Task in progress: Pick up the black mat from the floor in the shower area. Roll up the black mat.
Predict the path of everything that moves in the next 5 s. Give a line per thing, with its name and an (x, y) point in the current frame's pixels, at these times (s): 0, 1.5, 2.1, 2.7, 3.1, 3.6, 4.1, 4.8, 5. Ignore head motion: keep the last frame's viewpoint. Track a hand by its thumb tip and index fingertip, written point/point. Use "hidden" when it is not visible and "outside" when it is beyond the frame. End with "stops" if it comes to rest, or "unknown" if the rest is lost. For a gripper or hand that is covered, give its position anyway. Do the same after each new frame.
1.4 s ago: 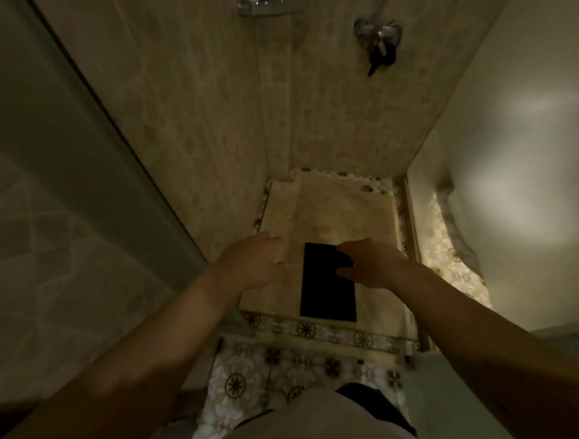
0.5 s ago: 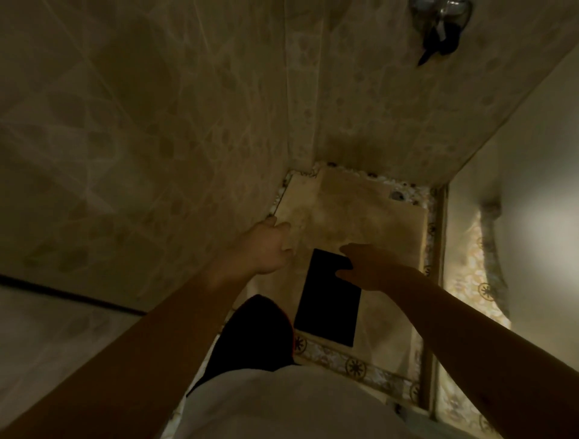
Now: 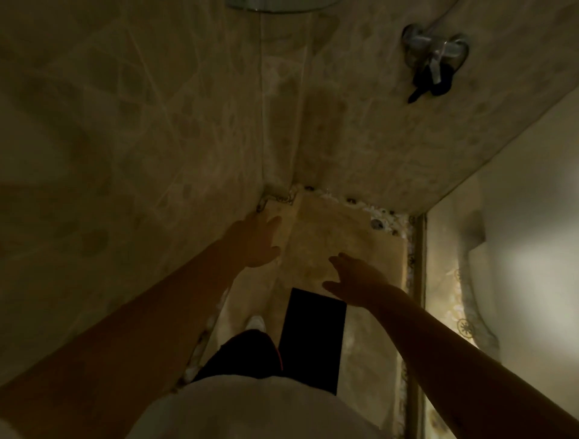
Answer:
left hand: (281, 245)/(277, 212) (361, 121)/(368, 111) (425, 128)/(443, 130) (462, 181)/(489, 192) (471, 228)/(500, 255) (461, 249)/(470, 288) (425, 237)/(428, 276) (352, 295)/(353, 321) (343, 297)/(340, 323)
right hand: (323, 282)/(331, 254) (363, 164)/(379, 164) (408, 171)/(427, 186) (427, 217)/(439, 242) (430, 251)/(430, 283) (401, 248)/(382, 271) (371, 233)/(354, 255) (328, 281)/(318, 299) (314, 290)/(312, 305)

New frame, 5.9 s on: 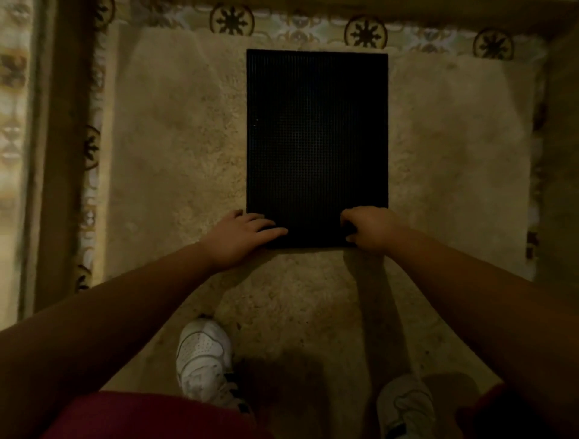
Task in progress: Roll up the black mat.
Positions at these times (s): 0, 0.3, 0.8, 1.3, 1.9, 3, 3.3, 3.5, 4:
black rubber mat: (318, 149) (318, 148) (318, 147) (316, 150) (316, 148) (317, 161) (318, 162) (318, 160) (304, 170)
left hand: (260, 246)/(280, 227) (265, 240)/(281, 226) (269, 235)/(277, 228) (272, 233)/(287, 219) (288, 242)/(281, 205) (281, 240)/(268, 215) (279, 231)/(274, 208) (278, 226)/(270, 214) (277, 237)/(275, 217)
right hand: (348, 238)/(343, 227) (350, 227)/(344, 224) (358, 242)/(347, 227) (345, 237)/(341, 226) (350, 235)/(343, 214) (336, 236)/(336, 222) (335, 238)/(342, 227) (335, 241)/(343, 226) (346, 239)/(343, 216)

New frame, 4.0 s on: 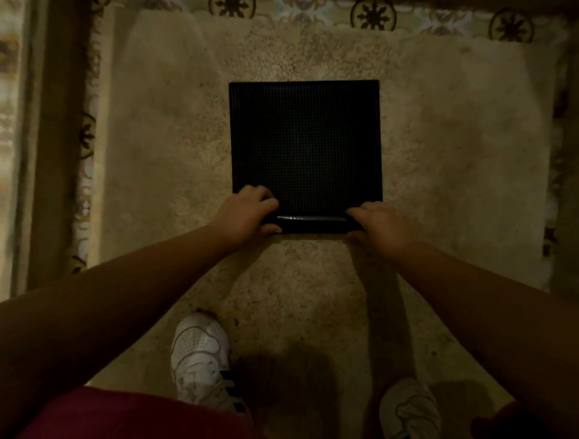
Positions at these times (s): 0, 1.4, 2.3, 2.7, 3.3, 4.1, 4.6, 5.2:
black rubber mat: (306, 158) (310, 160) (312, 151) (307, 176) (305, 175) (301, 196) (301, 191) (296, 208)
left hand: (277, 229)/(275, 209) (287, 219)/(280, 202) (291, 219)/(294, 166) (289, 229)/(283, 195) (295, 227)/(292, 186) (284, 244)/(289, 195) (287, 221)/(287, 180) (289, 232)/(287, 195)
right hand: (350, 232)/(347, 209) (338, 227)/(342, 195) (338, 221)/(340, 183) (328, 228)/(329, 206) (329, 249)/(343, 197) (325, 240)/(334, 206) (319, 236)/(340, 194) (325, 239)/(332, 206)

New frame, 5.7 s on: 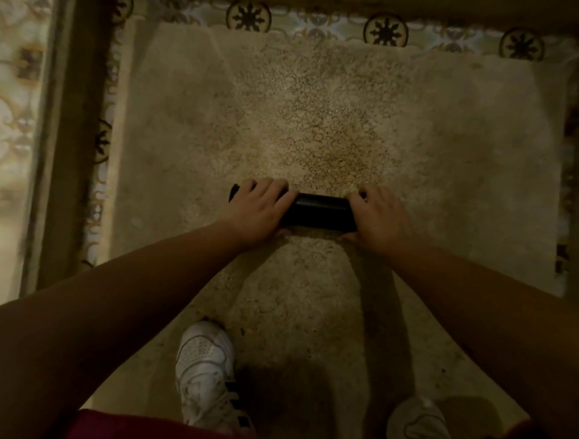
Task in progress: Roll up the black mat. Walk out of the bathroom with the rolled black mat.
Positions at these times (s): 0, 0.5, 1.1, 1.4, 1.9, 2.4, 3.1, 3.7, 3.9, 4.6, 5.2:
black rubber mat: (309, 211) (316, 199) (319, 184) (318, 173) (303, 178) (314, 147) hidden hidden hidden hidden hidden
left hand: (289, 230)/(291, 191) (283, 216)/(289, 176) (264, 196)/(271, 157) (257, 185)/(259, 146) (231, 175)/(230, 157) (217, 147)/(216, 121) unknown
right hand: (340, 241)/(350, 202) (355, 231)/(362, 185) (373, 208)/(377, 171) (373, 198)/(379, 162) (375, 196)/(367, 175) (411, 157)/(401, 138) unknown

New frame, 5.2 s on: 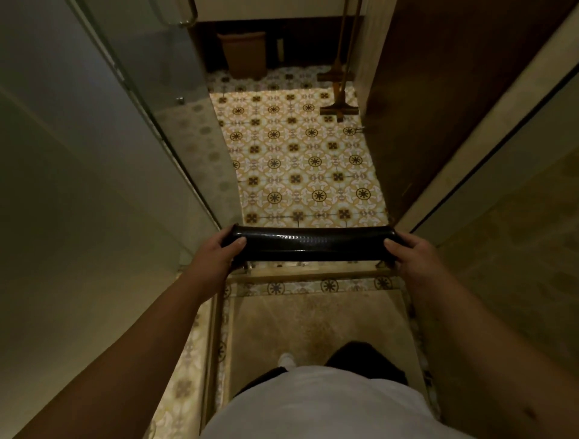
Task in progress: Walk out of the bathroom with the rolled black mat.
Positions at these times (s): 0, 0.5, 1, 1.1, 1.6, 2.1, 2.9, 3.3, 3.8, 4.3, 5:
black rubber mat: (313, 244) (323, 172) (330, 123) (328, 118) (300, 75) (284, 52) (270, 16) (236, 2) (199, 4) outside (119, 14)
left hand: (243, 239)/(243, 226) (266, 170)/(266, 163) (280, 124)/(281, 116) (279, 117)/(277, 114) (259, 72)/(255, 73) (247, 53)/(243, 55) (241, 19)/(238, 23) (211, 9)/(209, 8) (182, 12)/(175, 19) (166, 6)/(159, 3) (106, 20)/(100, 27)
right hand: (381, 243)/(379, 231) (377, 167)/(374, 162) (380, 117)/(376, 111) (377, 111)/(374, 107) (341, 67)/(339, 65) (320, 44)/(317, 39) (297, 4)/(294, 6) outside outside outside outside/(123, 6)

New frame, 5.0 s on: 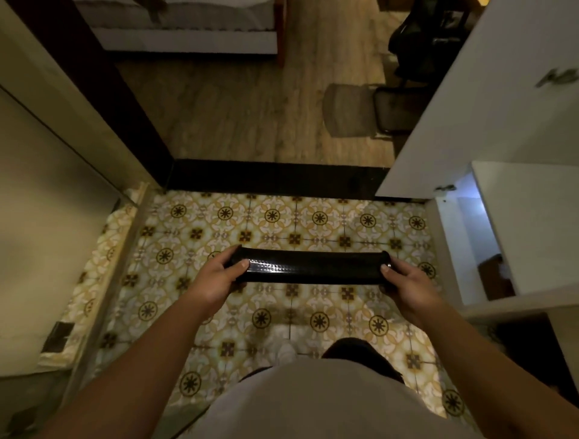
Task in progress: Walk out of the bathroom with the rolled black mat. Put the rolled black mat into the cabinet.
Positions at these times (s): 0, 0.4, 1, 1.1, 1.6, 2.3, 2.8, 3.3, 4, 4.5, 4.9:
black rubber mat: (312, 266) (325, 208) (382, 145) (393, 141) (431, 127) (468, 146) (499, 158) (491, 191) (458, 232) (458, 225) (453, 226)
left hand: (246, 260)/(244, 246) (269, 201)/(264, 190) (337, 124)/(334, 120) (351, 116)/(350, 113) (410, 91)/(418, 94) (459, 107)/(469, 107) (483, 124)/(496, 122) (481, 159)/(482, 161) (447, 208)/(456, 206) (445, 206)/(456, 201) (440, 209)/(449, 203)
right hand: (380, 268)/(377, 256) (384, 208)/(382, 202) (434, 156)/(434, 153) (444, 155)/(443, 154) (462, 165)/(468, 163) (489, 194)/(497, 189) (519, 198)/(529, 199) (504, 222)/(513, 230) (463, 253)/(475, 258) (465, 247)/(476, 245) (454, 242)/(473, 252)

